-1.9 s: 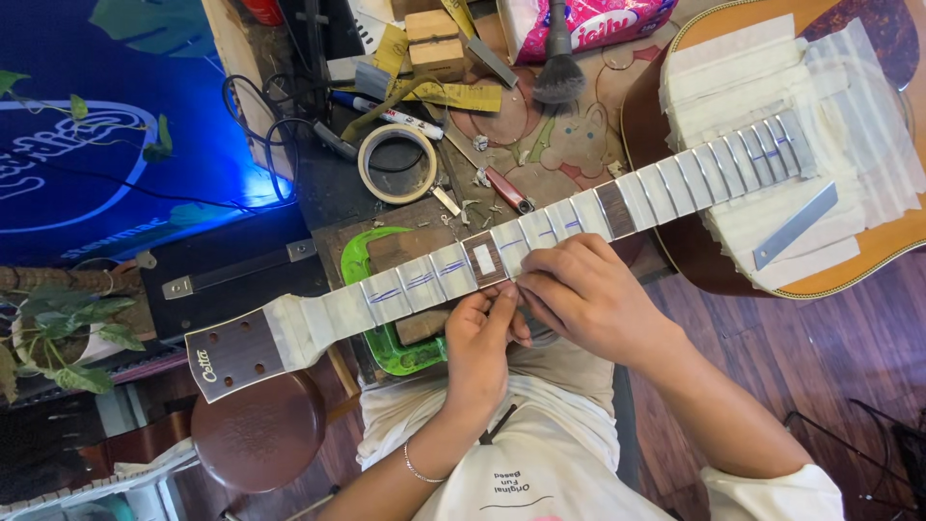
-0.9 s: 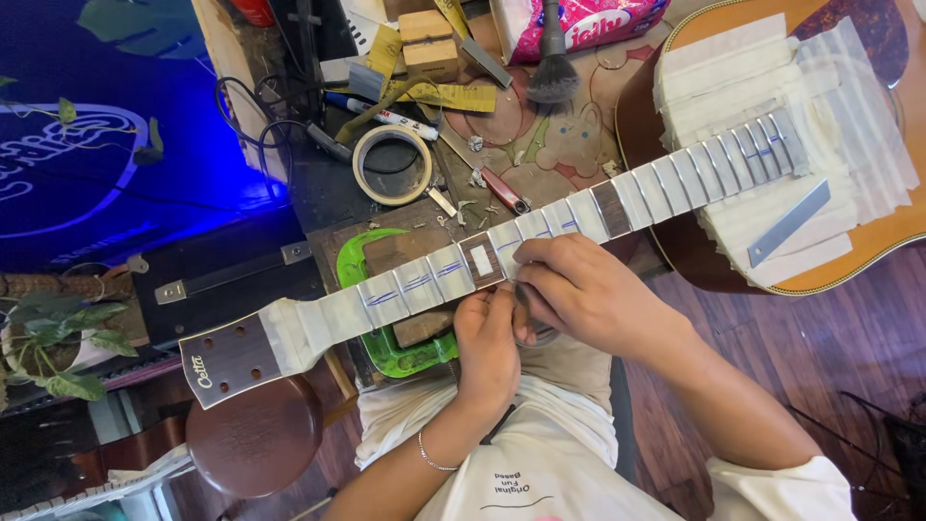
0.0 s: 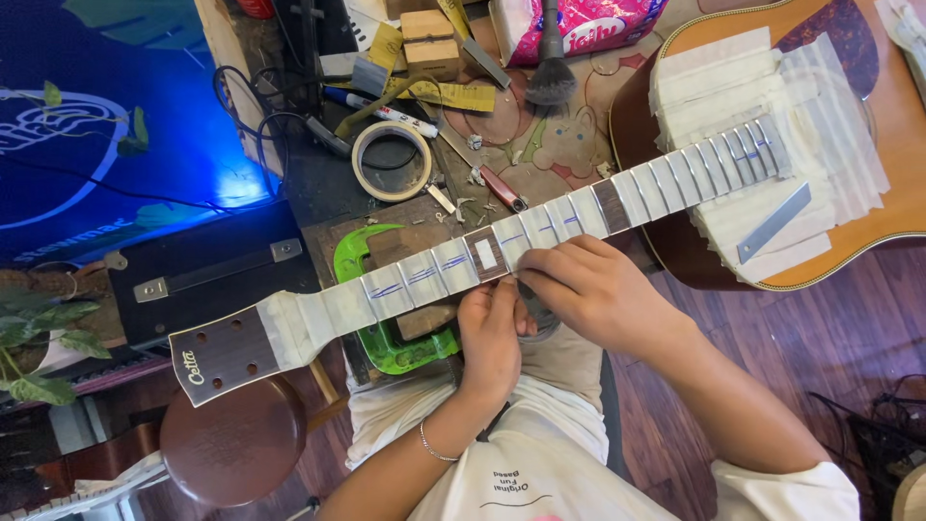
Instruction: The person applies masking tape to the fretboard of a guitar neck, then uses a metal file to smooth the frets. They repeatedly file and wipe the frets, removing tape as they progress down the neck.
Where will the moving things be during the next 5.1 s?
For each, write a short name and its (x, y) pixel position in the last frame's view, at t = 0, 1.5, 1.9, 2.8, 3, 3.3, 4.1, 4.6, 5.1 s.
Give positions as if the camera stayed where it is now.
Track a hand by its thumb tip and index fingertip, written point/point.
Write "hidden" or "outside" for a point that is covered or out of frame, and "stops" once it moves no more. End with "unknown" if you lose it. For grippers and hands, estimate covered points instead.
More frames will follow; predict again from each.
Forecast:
strip of white masking tape: (512, 242) (512, 242) (512, 242) (512, 242) (511, 242) (512, 241) (512, 240) (512, 235) (503, 207)
left hand: (513, 279)/(520, 295) (513, 281)/(521, 294) (512, 277)/(520, 289) (512, 275)/(520, 289) (507, 276)/(520, 292) (516, 281)/(522, 287) (524, 292)/(535, 300) (520, 263)/(469, 193) (515, 259)/(477, 200)
right hand: (528, 280)/(529, 281) (518, 289)/(525, 278) (515, 280)/(530, 271) (535, 266)/(541, 269) (537, 268)/(541, 267) (534, 279)/(540, 265) (534, 259)/(534, 245) (528, 244)/(533, 242) (510, 182)/(514, 182)

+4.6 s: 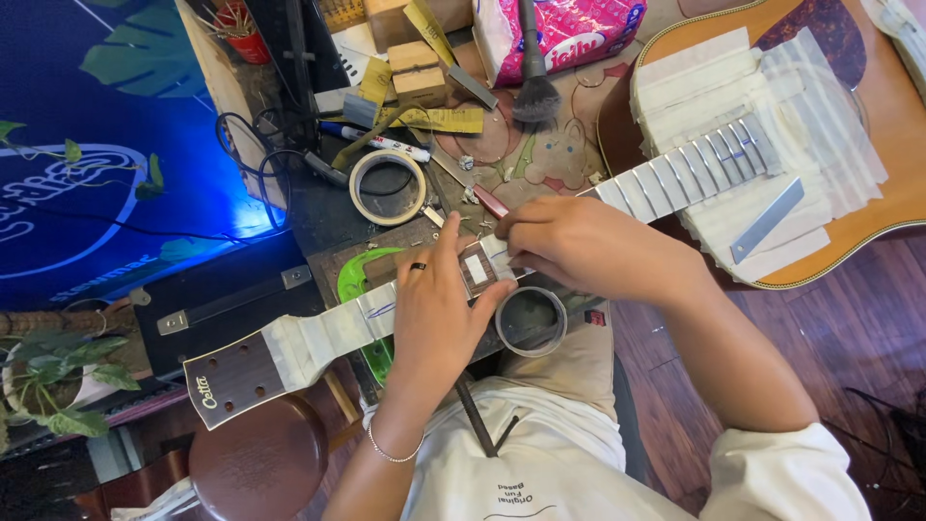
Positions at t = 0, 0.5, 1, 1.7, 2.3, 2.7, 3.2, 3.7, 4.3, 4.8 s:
strip of white masking tape: (499, 253) (490, 227) (482, 211) (479, 193) (480, 118) (561, 176) (624, 205) (613, 209) (602, 209) (603, 213)
left hand: (509, 280)/(454, 216) (504, 276)/(464, 221) (495, 271)/(465, 223) (475, 264)/(445, 211) (484, 237)/(476, 229) (563, 182)/(567, 154) (606, 193)/(613, 180) (612, 211)/(617, 186) (591, 195)/(602, 173) (585, 192)/(594, 174)
right hand: (515, 261)/(519, 259) (493, 202)/(497, 202) (480, 183)/(481, 188) (490, 163)/(483, 167) (498, 112)/(494, 113) (585, 166)/(575, 163) (657, 215)/(637, 202) (636, 242)/(615, 222) (635, 242)/(612, 228) (633, 247)/(612, 234)

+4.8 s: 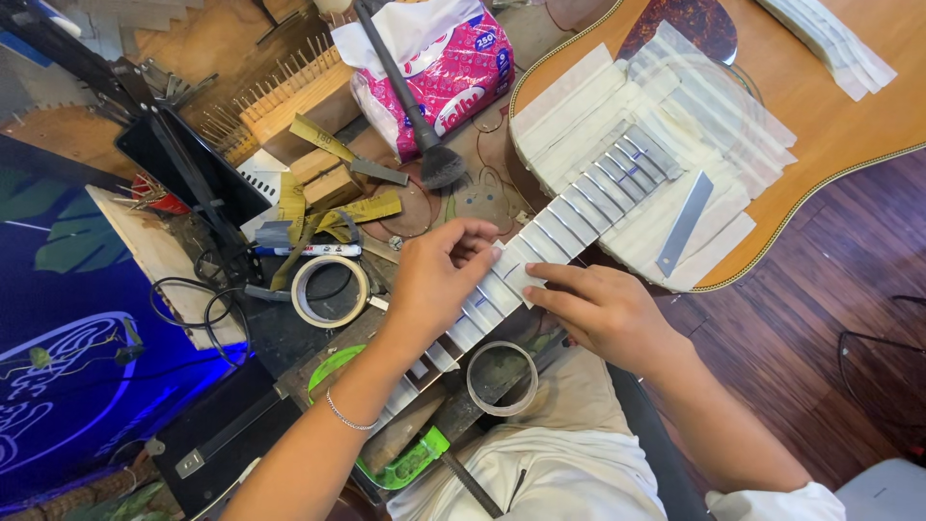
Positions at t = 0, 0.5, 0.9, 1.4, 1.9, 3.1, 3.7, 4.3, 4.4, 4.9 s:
left hand: (495, 253)/(498, 233) (491, 251)/(493, 232) (494, 249)/(492, 234) (494, 247)/(488, 232) (493, 247)/(482, 234) (492, 246)/(476, 229) stops
right hand: (548, 300)/(526, 293) (562, 300)/(552, 289) (533, 296)/(530, 307) stops

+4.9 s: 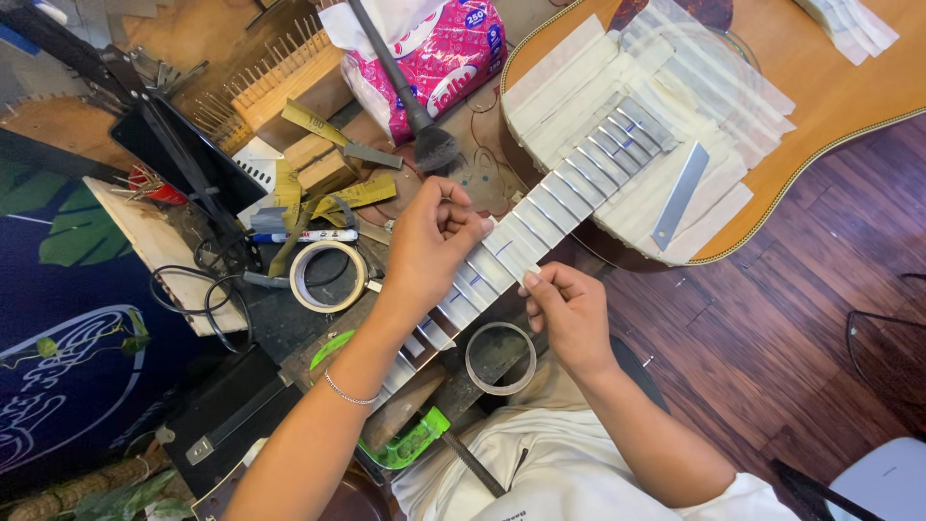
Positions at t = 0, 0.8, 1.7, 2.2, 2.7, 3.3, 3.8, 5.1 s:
left hand: (486, 222)/(467, 202) (486, 219)/(469, 203) (518, 253)/(491, 221) (502, 241)/(491, 223) (540, 265)/(486, 217) (503, 247)/(497, 228) (503, 244)/(497, 225) (517, 254)/(493, 227)
right hand: (529, 273)/(525, 291) (528, 273)/(523, 288) (526, 273)/(523, 291) (527, 277)/(523, 293) (564, 289)/(549, 289) (527, 276)/(528, 282) (529, 273)/(531, 283) (541, 276)/(546, 293)

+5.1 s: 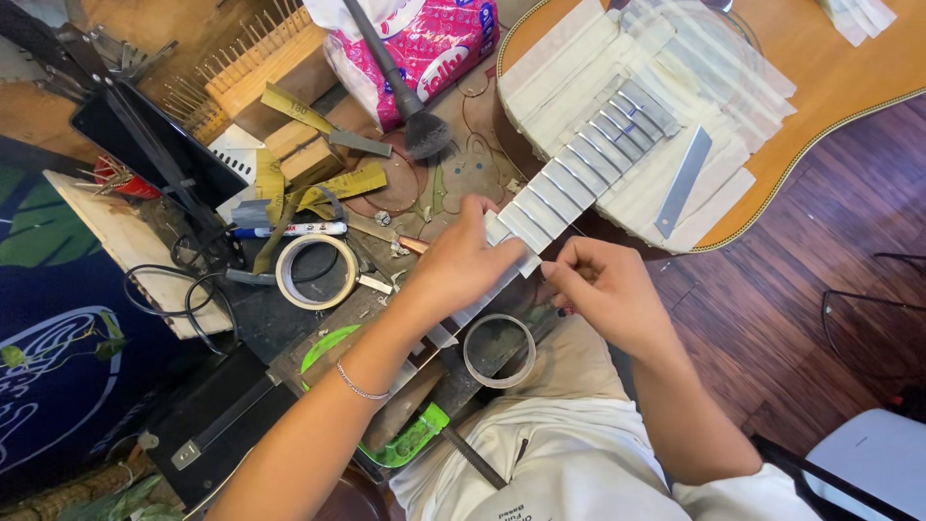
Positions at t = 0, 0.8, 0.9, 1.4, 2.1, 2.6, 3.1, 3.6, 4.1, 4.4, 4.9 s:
silver utility knife blade: (683, 182) (683, 182) (683, 182) (683, 182) (692, 181) (704, 176) (712, 180) (710, 179) (714, 181) (715, 169) (714, 170)
left hand: (521, 245)/(493, 217) (475, 219)/(478, 229) (474, 213)/(478, 228) (477, 208)/(480, 226) (534, 263)/(495, 226) (533, 262)/(493, 222) (534, 262)/(495, 223) (534, 260)/(495, 231) (542, 259)/(500, 233) (535, 260)/(499, 234) (522, 264)/(492, 231)
right hand: (544, 267)/(550, 284) (502, 233)/(539, 242) (505, 235)/(545, 240) (495, 220)/(528, 232) (680, 192)/(707, 194) (675, 197)/(691, 183) (683, 223)/(704, 197) (656, 217)/(680, 199) (670, 221)/(699, 202) (674, 213)/(689, 205) (681, 223)/(695, 192)

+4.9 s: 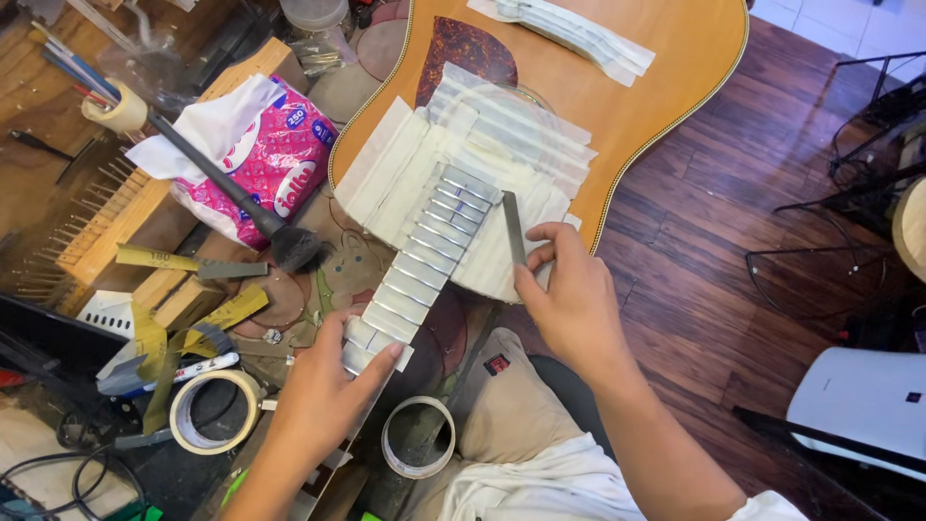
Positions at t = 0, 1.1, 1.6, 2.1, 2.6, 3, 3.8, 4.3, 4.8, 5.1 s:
silver utility knife blade: (514, 230) (345, 342) (336, 339) (361, 347) (371, 374) (339, 344) (411, 379) (424, 374) (397, 366) (394, 363)
left hand: (393, 349)/(366, 320) (367, 323)/(361, 288) (372, 328)/(364, 292) (374, 327)/(365, 293) (362, 318)/(364, 299) (356, 314)/(362, 296) (365, 312)/(357, 310) (355, 307)/(350, 305) (354, 305)/(353, 312) (338, 298)/(342, 298)
right hand: (524, 270)/(530, 238) (420, 365)/(385, 340) (413, 369)/(379, 339) (443, 382)/(407, 352) (445, 405)/(418, 371) (407, 365)/(376, 342) (473, 405)/(450, 377) (482, 403)/(457, 373) (457, 393)/(428, 361) (453, 386)/(422, 359)

